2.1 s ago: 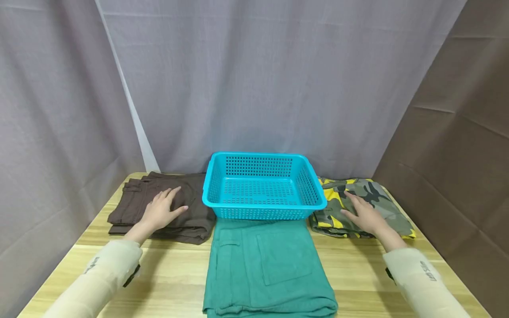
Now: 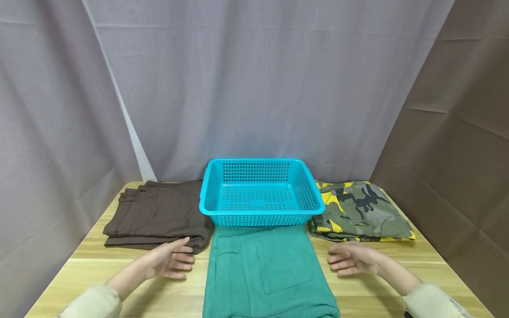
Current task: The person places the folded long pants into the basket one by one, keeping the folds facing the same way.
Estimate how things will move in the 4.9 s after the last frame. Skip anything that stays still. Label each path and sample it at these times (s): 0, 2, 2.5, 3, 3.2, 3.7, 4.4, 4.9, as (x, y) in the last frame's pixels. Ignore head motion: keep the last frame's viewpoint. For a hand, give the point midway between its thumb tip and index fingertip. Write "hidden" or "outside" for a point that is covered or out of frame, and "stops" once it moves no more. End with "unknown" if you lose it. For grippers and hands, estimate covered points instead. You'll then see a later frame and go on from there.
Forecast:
left hand: (200, 244) (234, 267) (240, 268) (239, 268) (238, 266) (236, 264) (231, 264) (227, 255)
right hand: (335, 248) (315, 266) (310, 266) (312, 265) (311, 264) (312, 263) (312, 260) (310, 250)

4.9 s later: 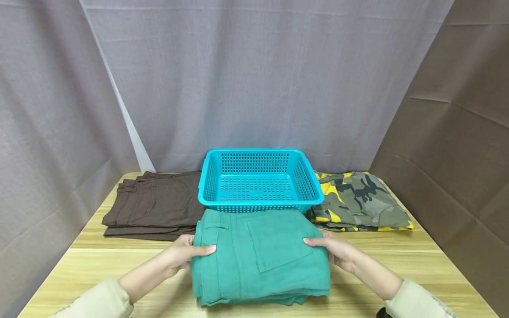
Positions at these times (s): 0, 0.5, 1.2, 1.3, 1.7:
folded green pants: (261, 255) (259, 246) (260, 232) (261, 228) (261, 218)
left hand: (226, 246) (225, 236) (224, 222) (224, 219) (223, 206)
right hand: (308, 241) (308, 233) (313, 220) (313, 217) (315, 204)

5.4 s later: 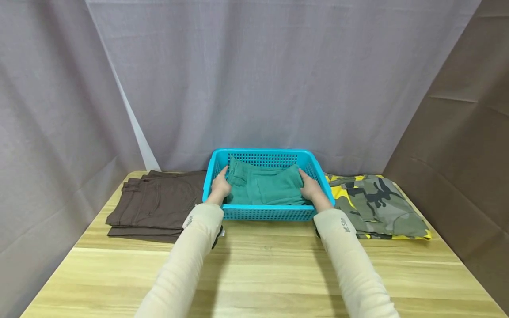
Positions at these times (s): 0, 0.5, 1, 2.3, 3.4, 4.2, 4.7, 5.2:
left hand: (235, 175) (248, 186) (249, 198) (246, 182) (234, 186) (206, 182) (199, 189) (200, 205)
right hand: (309, 177) (294, 185) (293, 197) (297, 188) (326, 183) (331, 181) stops

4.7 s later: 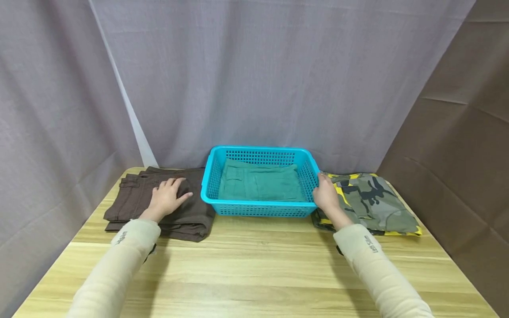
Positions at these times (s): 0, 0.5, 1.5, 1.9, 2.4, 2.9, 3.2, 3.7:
folded brown pants: (159, 203) (159, 204) (157, 223) (156, 228) stops
left hand: (198, 186) (199, 202) (194, 223) (193, 229) (188, 214) (164, 203) (166, 208) (166, 210)

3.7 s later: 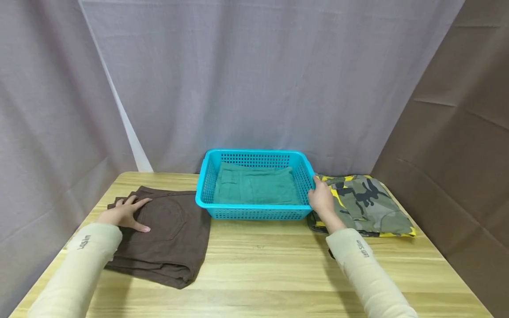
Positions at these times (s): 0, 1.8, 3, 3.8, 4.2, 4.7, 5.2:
folded brown pants: (150, 234) hidden hidden (156, 266) (176, 268) (203, 268) (236, 267)

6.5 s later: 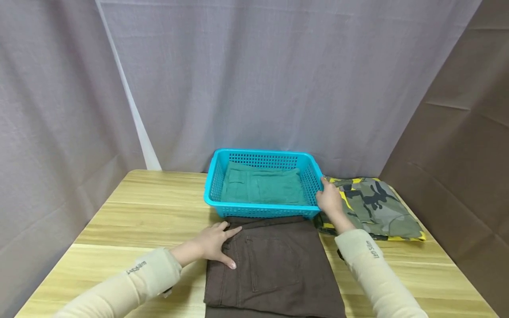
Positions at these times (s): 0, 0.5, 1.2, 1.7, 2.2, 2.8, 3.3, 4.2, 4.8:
left hand: (248, 246) (243, 241) (227, 240) (214, 240) (203, 236) (205, 241) (211, 252) (228, 256) (241, 259)
right hand: (330, 183) (330, 182) (335, 187) (343, 198) (347, 221) (346, 249) (343, 255) (332, 255) unknown

